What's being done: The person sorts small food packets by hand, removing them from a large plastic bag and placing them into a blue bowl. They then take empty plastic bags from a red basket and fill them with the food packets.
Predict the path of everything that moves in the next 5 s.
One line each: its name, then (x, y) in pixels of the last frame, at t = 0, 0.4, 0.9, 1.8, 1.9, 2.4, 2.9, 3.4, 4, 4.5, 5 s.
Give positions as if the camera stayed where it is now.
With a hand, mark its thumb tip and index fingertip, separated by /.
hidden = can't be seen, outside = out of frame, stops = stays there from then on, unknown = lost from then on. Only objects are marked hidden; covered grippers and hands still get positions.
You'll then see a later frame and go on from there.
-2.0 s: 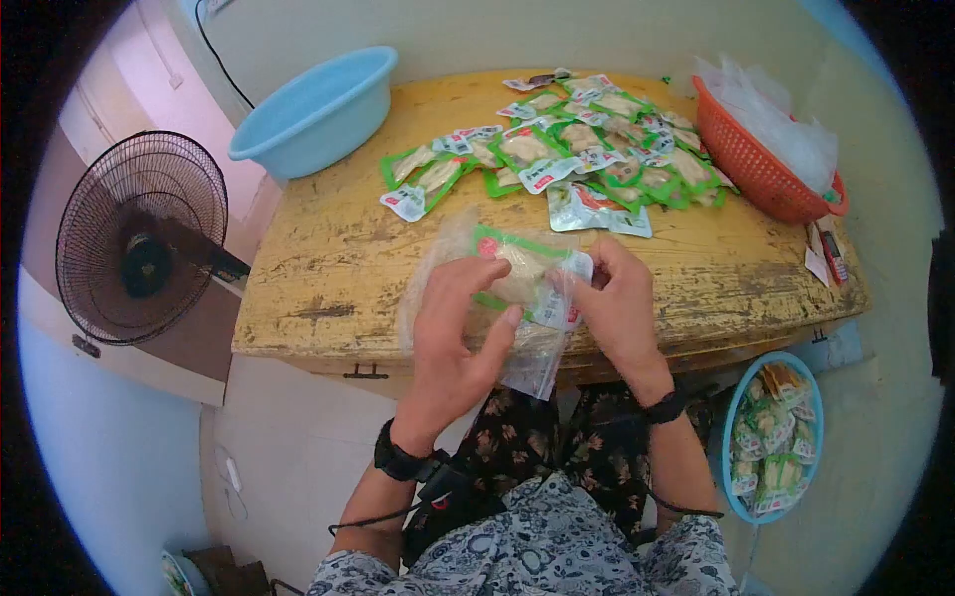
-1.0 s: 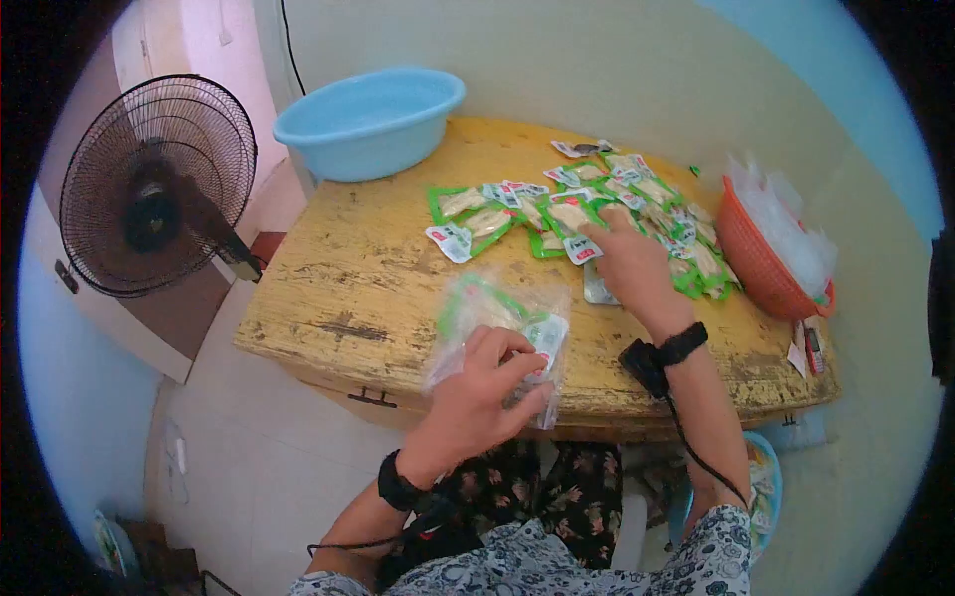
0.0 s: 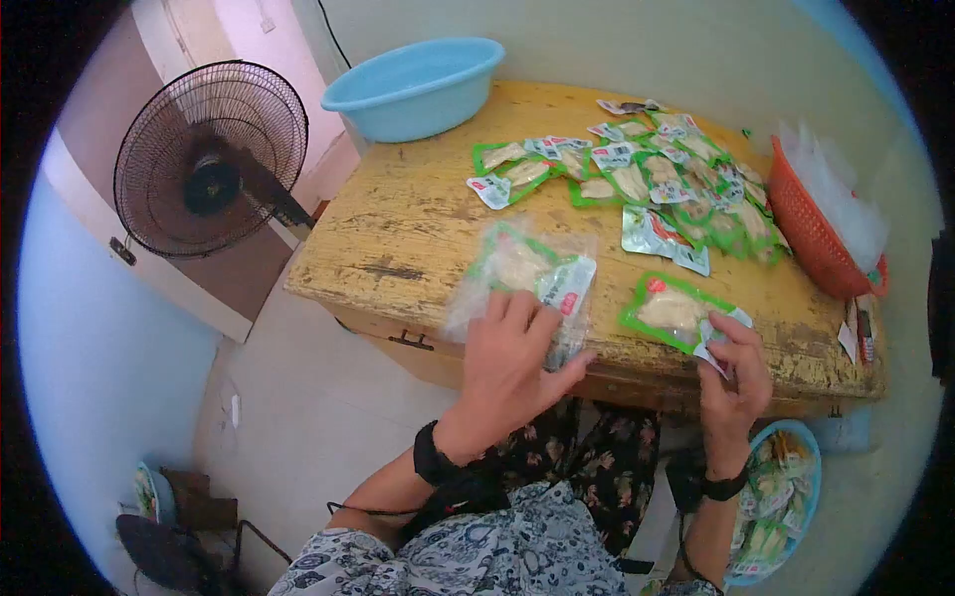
clear plastic bag: (522, 292) (530, 288) (525, 284) (504, 290) (503, 289) (505, 308) (527, 276) (534, 266) (521, 268) (515, 270) (501, 283)
green food packet: (527, 270) (541, 266) (530, 259) (509, 265) (508, 265) (528, 277) (542, 251) (559, 244) (534, 245) (524, 247) (502, 259)
green food packet: (680, 316) (667, 312) (583, 310) (497, 298) (492, 293) (508, 320) (522, 307) (550, 309) (534, 298) (523, 300) (492, 314)
green food packet: (662, 174) (662, 174) (662, 174) (662, 174) (662, 174) (662, 174) (662, 174) (662, 174) (651, 165) (654, 174) (592, 283)
left hand: (577, 352)/(560, 324) (560, 325)/(555, 316) (581, 329)/(579, 322) (545, 332)/(545, 321) (532, 328)/(531, 307) (503, 257)/(500, 244) (517, 219)/(509, 213) (557, 297)/(561, 248) (530, 288)/(517, 245) (512, 277)/(496, 229) (595, 320)/(596, 281)
right hand: (702, 360)/(713, 350) (685, 360)/(703, 351) (592, 361)/(597, 340) (560, 371)/(553, 354) (560, 370)/(550, 353) (572, 363)/(561, 345) (587, 334)/(574, 311) (604, 328)/(602, 303) (619, 199)/(634, 185) (664, 177)/(672, 180) (583, 398)/(592, 369)

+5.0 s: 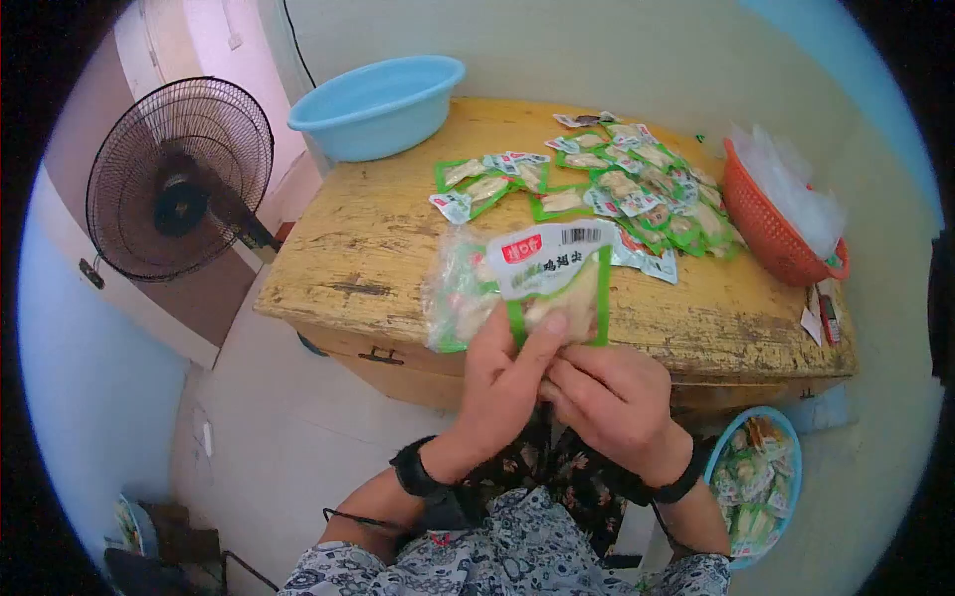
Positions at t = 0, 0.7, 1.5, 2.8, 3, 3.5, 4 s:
clear plastic bag: (470, 291) (503, 280) (485, 286) (489, 272) (486, 269) (492, 281) (503, 279)
green food packet: (470, 268) (527, 258) (502, 258) hidden hidden hidden hidden
green food packet: (555, 286) (657, 301) (610, 284) (495, 268) (493, 264) (498, 267) (505, 257)
green food packet: (563, 203) (563, 203) (563, 203) (566, 203) (567, 204) (622, 215) (586, 288)
left hand: (560, 320)/(559, 284) (575, 319)/(555, 276) (546, 302)/(530, 292) (526, 287)/(520, 282) (525, 288)/(519, 282) (522, 284)/(516, 282) (529, 273)/(524, 275)
right hand: (554, 394)/(561, 365) (699, 305)/(694, 298) (650, 289)/(648, 283) (601, 218)/(585, 183) (588, 216)/(570, 192) (634, 231)/(632, 215) (617, 328)/(610, 307)

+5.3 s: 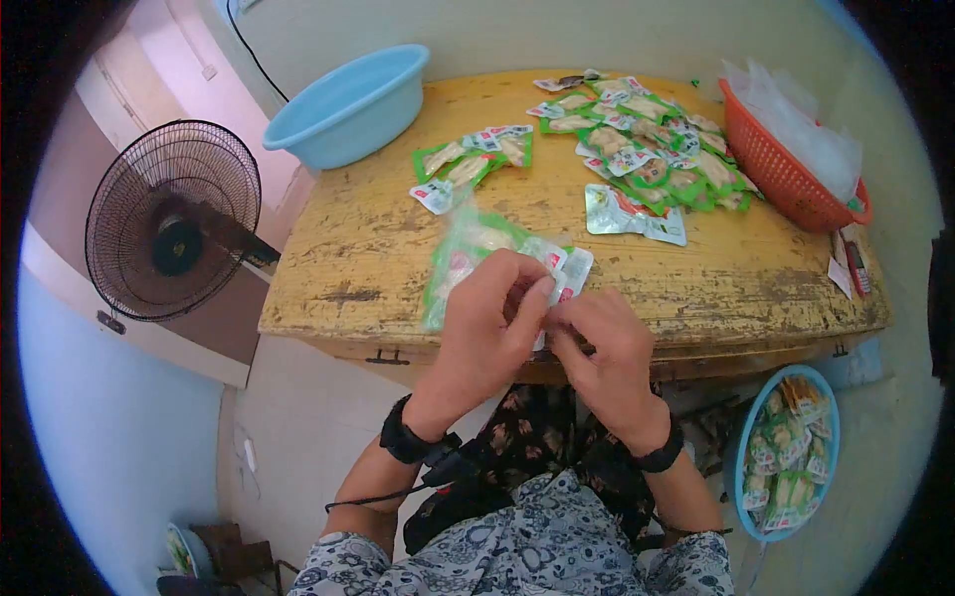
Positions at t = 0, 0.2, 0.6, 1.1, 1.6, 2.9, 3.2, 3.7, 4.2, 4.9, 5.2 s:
clear plastic bag: (492, 271) (482, 266) (481, 275) (491, 276) (498, 286) (503, 275) (500, 276) (478, 287) (478, 287) (482, 273) (477, 276)
green food packet: (475, 288) (456, 281) (477, 289) (480, 293) (480, 295) (499, 297) (489, 287) (471, 297) (471, 297) (462, 283) hidden
green food packet: (458, 176) (458, 176) (458, 176) (446, 151) (535, 140) (692, 281) (707, 274) (589, 344) (651, 379) (647, 312) (609, 311)
left hand: (546, 284)/(541, 284) (538, 280)/(532, 273) (457, 173)/(426, 141) (438, 177)/(432, 163) (512, 162)/(523, 127) (506, 331)/(504, 280) (535, 341)/(531, 288) (590, 362)/(594, 331) (622, 404)/(611, 340) (534, 310)/(528, 304) (520, 298)/(520, 293)
right hand: (555, 331)/(556, 314) (551, 321)/(555, 304) (580, 314)/(580, 303) (582, 317)/(580, 303) (591, 318)/(589, 306) (690, 316)/(723, 287) (717, 321)/(745, 291) (637, 397)/(634, 382) (670, 385)/(678, 363) (684, 335)/(687, 318) (652, 326)/(650, 305)

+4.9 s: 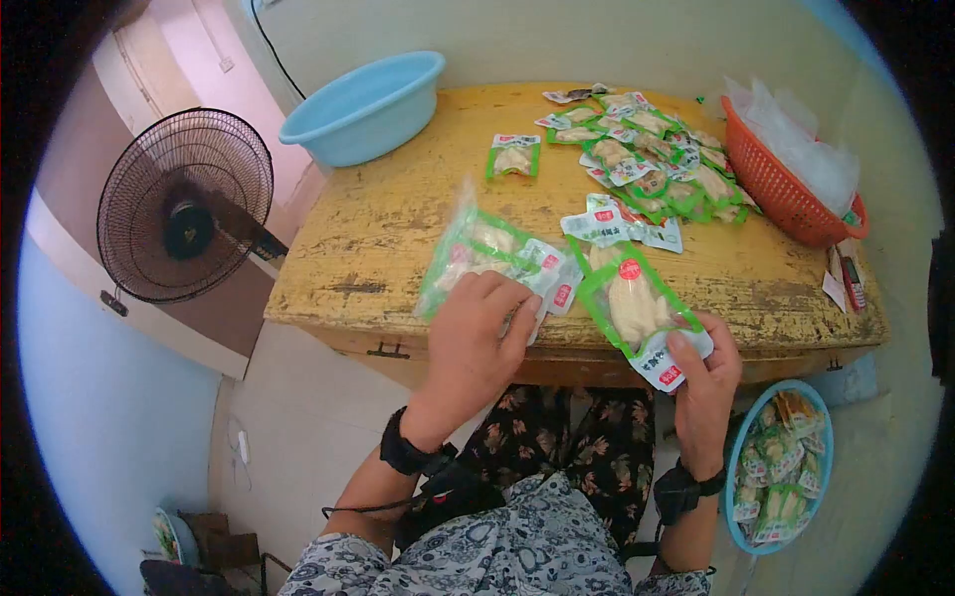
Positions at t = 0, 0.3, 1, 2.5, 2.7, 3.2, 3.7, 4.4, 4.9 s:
clear plastic bag: (485, 265) (480, 266) (444, 265) (474, 275) (480, 272) (483, 279) (490, 280) (490, 281) (480, 275)
green food packet: (504, 243) (500, 241) (473, 241) hidden hidden hidden hidden hidden hidden
green food packet: (640, 313) (603, 310) (563, 308) (496, 261) (500, 258) (499, 261) (502, 263) (503, 263) (490, 258)
green food packet: (600, 243) (600, 243) (600, 243) (600, 243) (600, 243) (646, 298) (649, 320) (626, 314) (570, 294)
left hand: (532, 305)/(526, 299) (519, 292)/(519, 287) (505, 288)/(505, 273) (524, 298)/(523, 290) (524, 301)/(523, 292) (527, 325)/(517, 304) (521, 326)/(516, 319) (518, 319)/(515, 318) (490, 306)/(489, 305)
right hand: (675, 335)/(678, 320) (644, 324)/(643, 305) (597, 294)/(591, 288) (628, 321)/(642, 268) (615, 314)/(601, 233) (634, 292)/(644, 234) (672, 275)/(672, 262) (690, 331)/(671, 323) (620, 332)/(600, 331)

